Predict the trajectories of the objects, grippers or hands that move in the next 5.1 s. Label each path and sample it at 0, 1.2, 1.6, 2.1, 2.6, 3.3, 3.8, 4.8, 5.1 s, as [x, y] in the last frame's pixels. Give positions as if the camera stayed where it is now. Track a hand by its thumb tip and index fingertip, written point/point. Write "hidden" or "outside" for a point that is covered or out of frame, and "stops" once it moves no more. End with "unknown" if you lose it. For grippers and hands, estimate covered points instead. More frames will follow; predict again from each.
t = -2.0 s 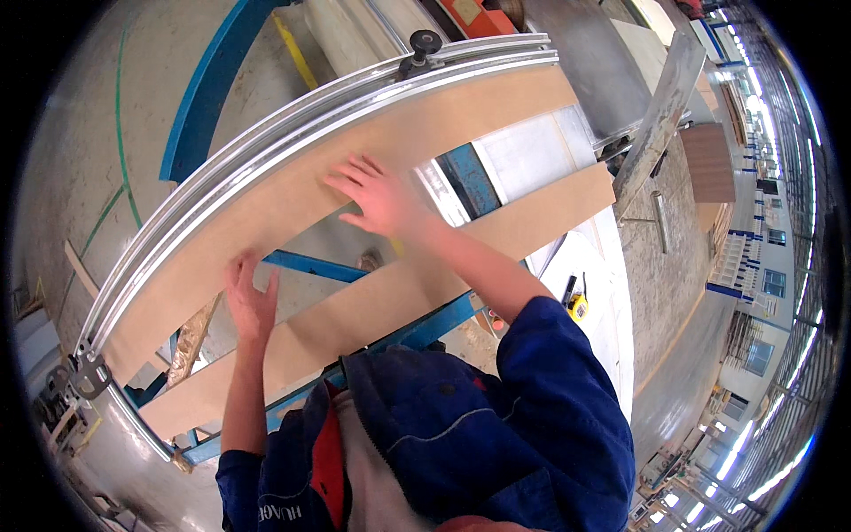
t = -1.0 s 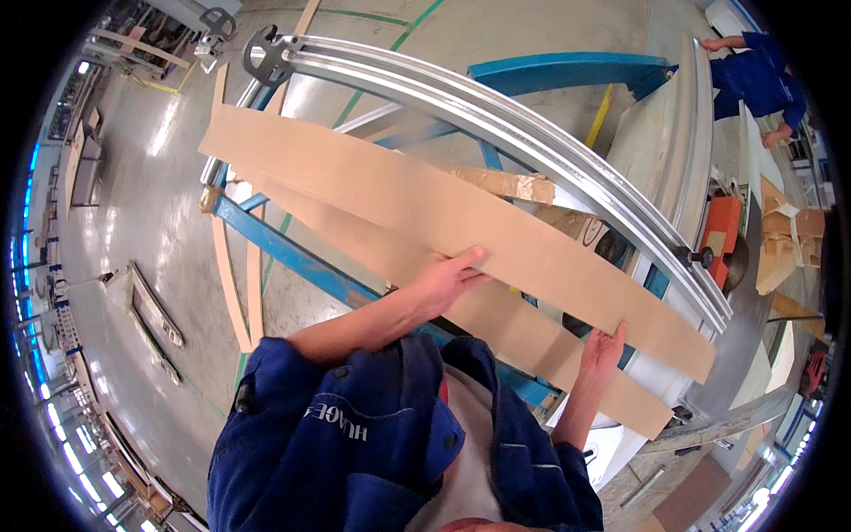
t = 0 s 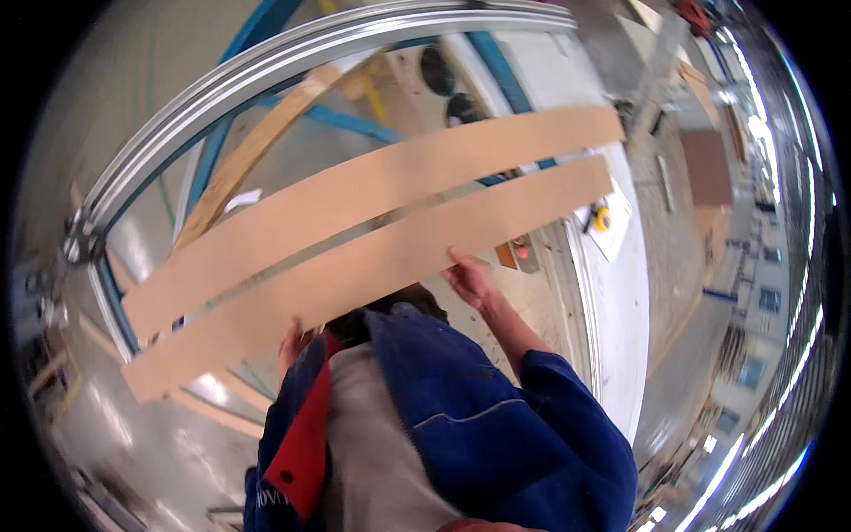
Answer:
long tan MDF strip: [356, 190] [405, 182] [413, 165] [360, 138] [348, 139] [336, 105] [329, 106] [342, 99] [356, 98]
black marker pen: [589, 218] [590, 171] [581, 160] [446, 115] [441, 119] [447, 92] [452, 74] [411, 97] [407, 107]
left hand: [290, 323]/[302, 315] [358, 172]/[335, 165] [359, 142]/[327, 160] [375, 86]/[351, 98] [260, 201]/[246, 164] [241, 165]/[232, 137] [241, 164]/[213, 145] [304, 112]/[294, 58] [319, 120]/[320, 60]
right hand: [454, 248]/[446, 240] [569, 171]/[576, 164] [583, 160]/[587, 154] [445, 129]/[444, 96] [442, 122]/[436, 99] [422, 85]/[417, 66] [435, 80]/[445, 58] [393, 92]/[404, 85] [396, 86]/[396, 98]

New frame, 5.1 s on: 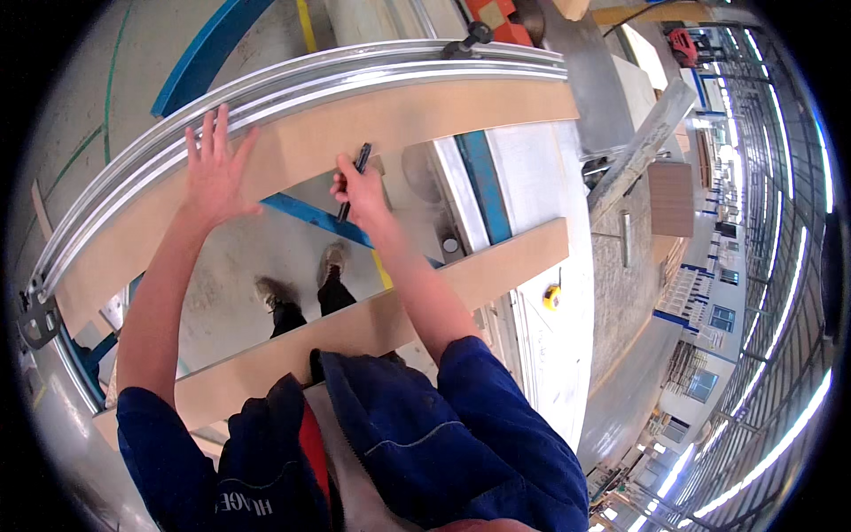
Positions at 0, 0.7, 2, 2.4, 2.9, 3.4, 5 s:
long tan MDF strip: [303, 144] [311, 140] [373, 106] [336, 117] [331, 128] [293, 144] hidden
black marker pen: [354, 182] [345, 177] hidden [559, 283] stops
left hand: [252, 207]/[253, 129] [256, 200]/[260, 133] [243, 186]/[252, 117] [241, 199]/[250, 123] [251, 201]/[254, 128] [266, 193]/[258, 128] unknown
right hand: [342, 159]/[341, 171] [330, 154]/[327, 169] [508, 333]/[511, 327] [548, 293]/[551, 282] [559, 275]/[557, 262] [445, 168]/[440, 151] [643, 421]/[639, 274]

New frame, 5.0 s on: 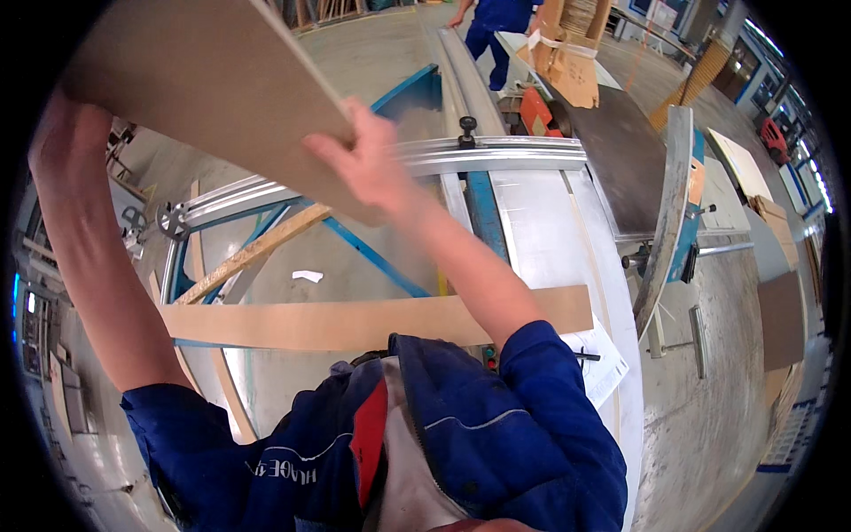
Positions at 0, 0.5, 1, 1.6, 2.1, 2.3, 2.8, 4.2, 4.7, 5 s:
long tan MDF strip: [213, 86] [276, 213] [341, 235] [397, 212] [362, 208] [361, 203] [348, 209] [388, 209] stops
right hand: [298, 142]/[325, 119] [422, 199]/[445, 186] [457, 251]/[461, 219] [459, 222]/[465, 201] [466, 219]/[471, 199] [469, 215]/[476, 194] [544, 201]/[561, 209] [550, 203]/[577, 209] [549, 201]/[577, 207] [543, 200]/[565, 205]

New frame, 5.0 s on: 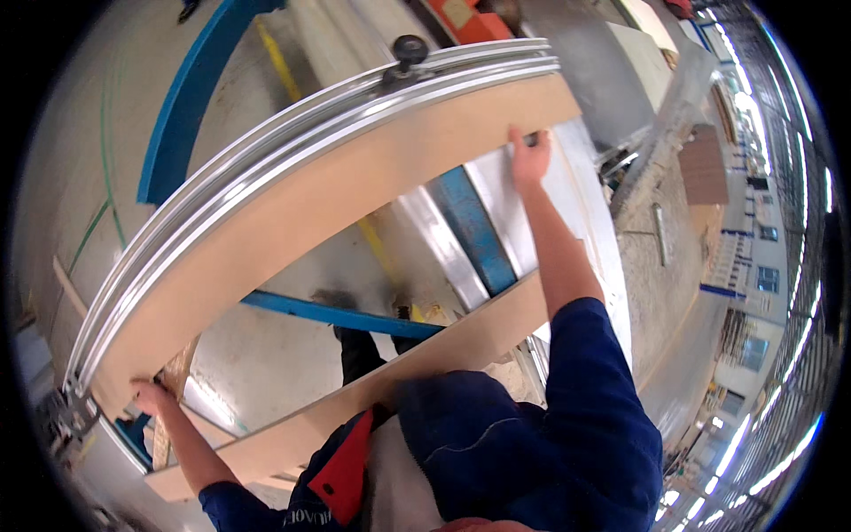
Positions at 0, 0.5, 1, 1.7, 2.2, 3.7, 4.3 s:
long tan MDF strip: [299, 213] [314, 204] [310, 203] [239, 257] [235, 260] [276, 232] [313, 208]
right hand: [510, 128]/[531, 123] [510, 128]/[540, 126] [510, 129]/[541, 127] [527, 124]/[542, 119] [529, 122]/[538, 120] [530, 126]/[534, 130] [518, 129]/[547, 125]

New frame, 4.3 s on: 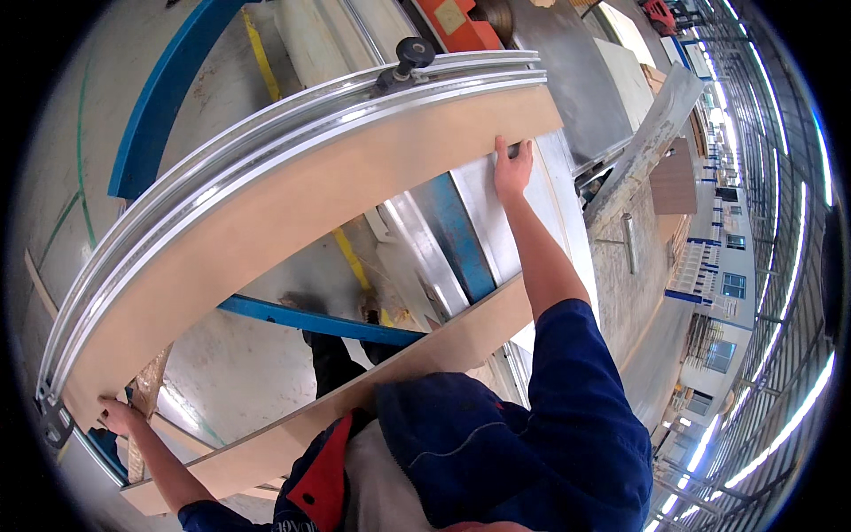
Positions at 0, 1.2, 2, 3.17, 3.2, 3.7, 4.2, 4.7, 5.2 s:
long tan MDF strip: [286, 213] [184, 282] [253, 228] [278, 217] [278, 217] [276, 221] [284, 214] [283, 213] [256, 228]
right hand: [497, 139]/[525, 137] [505, 132]/[528, 135] [491, 139]/[502, 135] [496, 139]/[516, 138] [497, 138]/[516, 139] [497, 139]/[515, 138] stops

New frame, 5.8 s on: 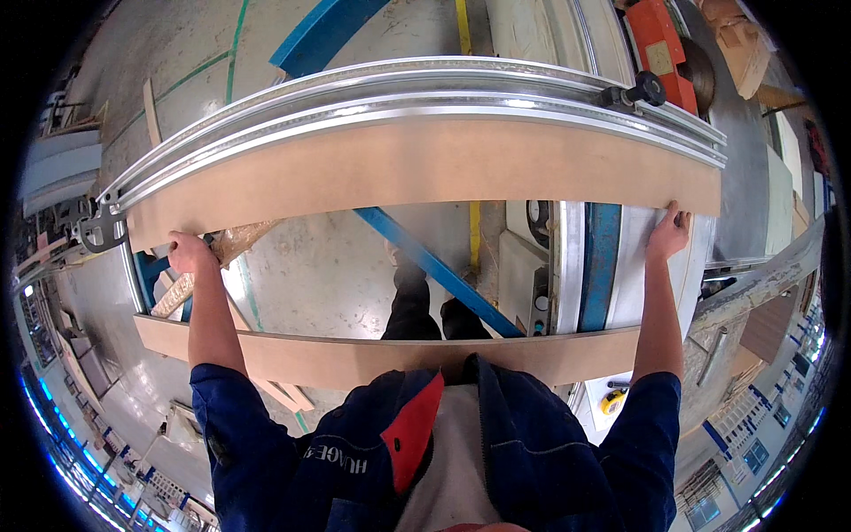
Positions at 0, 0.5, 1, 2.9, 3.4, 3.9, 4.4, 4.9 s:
left hand: [170, 232]/[182, 240] [173, 229]/[181, 239] [308, 207]/[317, 210] unknown

